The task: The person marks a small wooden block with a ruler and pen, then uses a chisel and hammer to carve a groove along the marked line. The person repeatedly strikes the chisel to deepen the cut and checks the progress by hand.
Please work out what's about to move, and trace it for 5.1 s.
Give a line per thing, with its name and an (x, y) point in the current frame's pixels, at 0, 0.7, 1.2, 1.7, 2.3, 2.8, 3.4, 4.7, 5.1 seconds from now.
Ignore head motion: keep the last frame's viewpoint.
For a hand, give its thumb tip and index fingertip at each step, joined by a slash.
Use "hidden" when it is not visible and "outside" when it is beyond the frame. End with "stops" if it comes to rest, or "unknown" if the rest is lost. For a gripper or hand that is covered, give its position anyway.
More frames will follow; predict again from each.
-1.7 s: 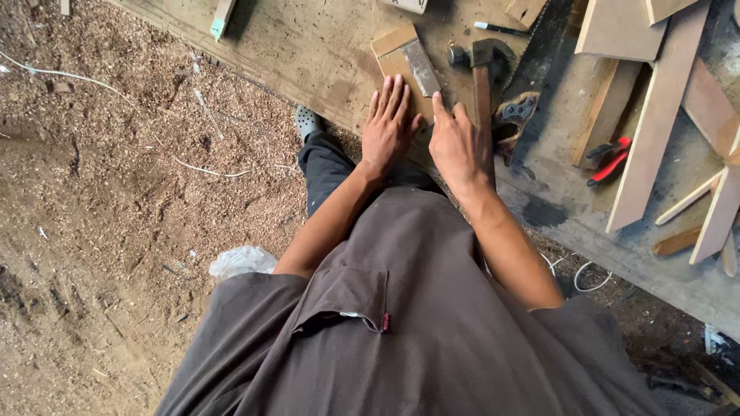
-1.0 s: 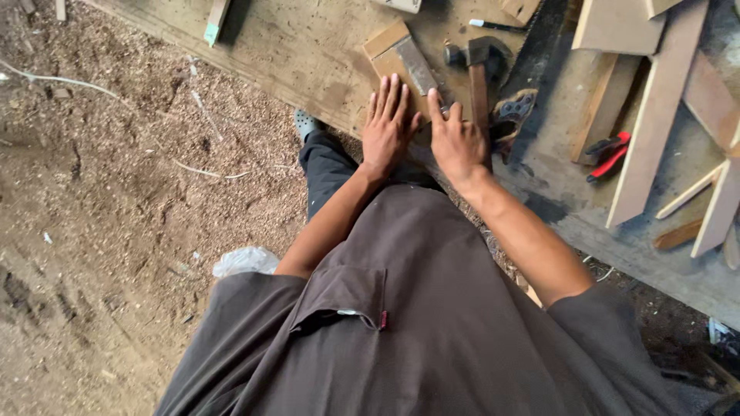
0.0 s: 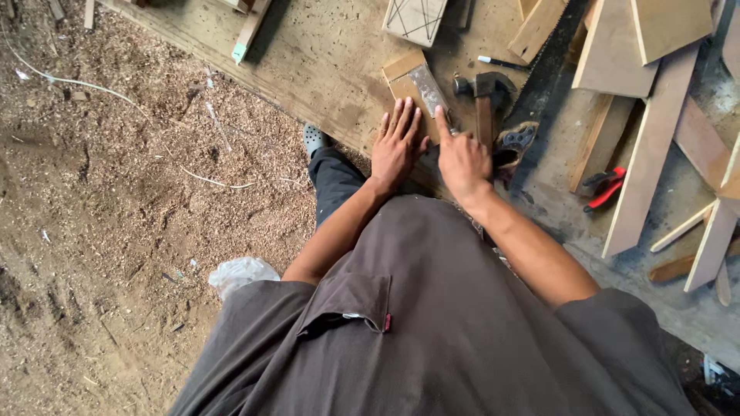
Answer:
wood-handled chisel: (441, 111) (432, 112) (448, 118) (441, 110) (449, 120) (445, 113) (448, 113) (453, 123) (440, 126)
claw hammer: (484, 125) (484, 125) (484, 125) (484, 125) (490, 131) (493, 138) (542, 248) (550, 194) (510, 198)
left hand: (425, 137)/(417, 108) (424, 139)/(415, 108) (424, 149)/(419, 115) (463, 163)/(477, 117) (474, 161)/(491, 130) (480, 143)/(475, 135) (488, 125)/(472, 122) (477, 169)/(482, 154) (453, 189)/(464, 168)
right hand: (453, 141)/(441, 106) (430, 138)/(432, 106) (448, 154)/(459, 105) (465, 105)/(507, 76) (480, 124)/(495, 125) (483, 126)/(492, 112) (526, 228)/(525, 216) (541, 187)/(540, 197) (506, 190)/(513, 199)

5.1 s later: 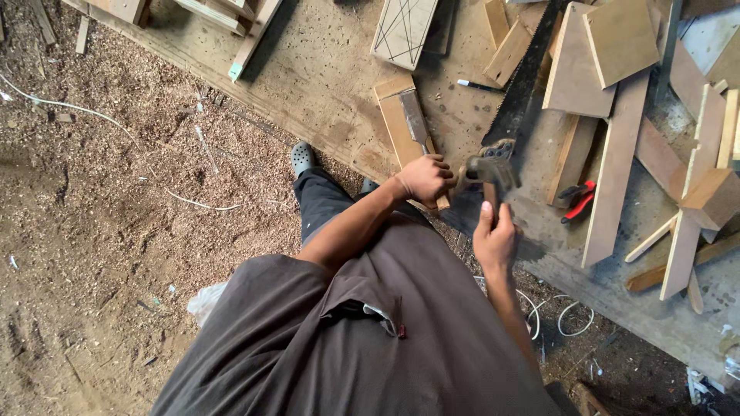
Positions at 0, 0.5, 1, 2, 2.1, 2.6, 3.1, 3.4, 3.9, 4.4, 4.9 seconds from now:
wood-handled chisel: (423, 147) (418, 139) (366, 35) (369, 42) (371, 44) (401, 42) (406, 52) (412, 74) (395, 57) (414, 102) (418, 99)
claw hammer: (491, 198) (457, 199) (452, 192) (446, 184) (445, 186) (443, 189) (445, 191) (449, 190) (453, 179) (519, 187) (502, 178)
left hand: (436, 205)/(446, 185) (437, 193)/(439, 173) (373, 3)/(376, 21) (385, 19)/(382, 44) (389, 20)/(390, 44) (420, 19)/(405, 51) (426, 34)/(410, 62) (437, 52)/(417, 81) (422, 37)/(400, 69) (451, 95)/(439, 110) (452, 112)/(450, 109)
right hand: (485, 201)/(491, 211) (445, 197)/(452, 199) (438, 187)/(446, 191) (432, 184)/(443, 164) (428, 185)/(439, 161) (423, 188)/(434, 159) (424, 186)/(436, 161) (427, 184)/(437, 161) (429, 177)/(439, 165) (496, 199)/(495, 191) (486, 185)/(480, 196)

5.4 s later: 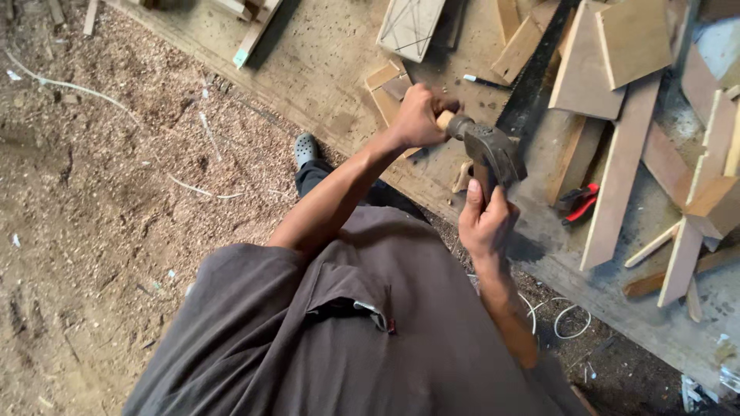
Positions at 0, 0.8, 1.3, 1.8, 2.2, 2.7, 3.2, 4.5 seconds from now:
wood-handled chisel: (421, 104) (408, 138) (393, 147) (403, 131) (403, 133) (403, 130) (399, 124) (409, 115)
claw hammer: (488, 170) (477, 200) (447, 185) (447, 188) (450, 192) (449, 194) (452, 194) (454, 205)
left hand: (462, 120)/(455, 118) (421, 189)/(428, 179) (414, 201)/(412, 187) (419, 183)/(422, 169) (424, 182)/(423, 168) (434, 180)/(425, 166) (434, 171)/(426, 159) (444, 159)/(433, 150)
right hand: (472, 181)/(478, 187) (471, 203)/(476, 199) (440, 182)/(447, 185) (440, 184)/(447, 181) (439, 185)/(448, 166) (439, 194)/(442, 168) (439, 189)/(437, 169) (447, 201)/(450, 182)

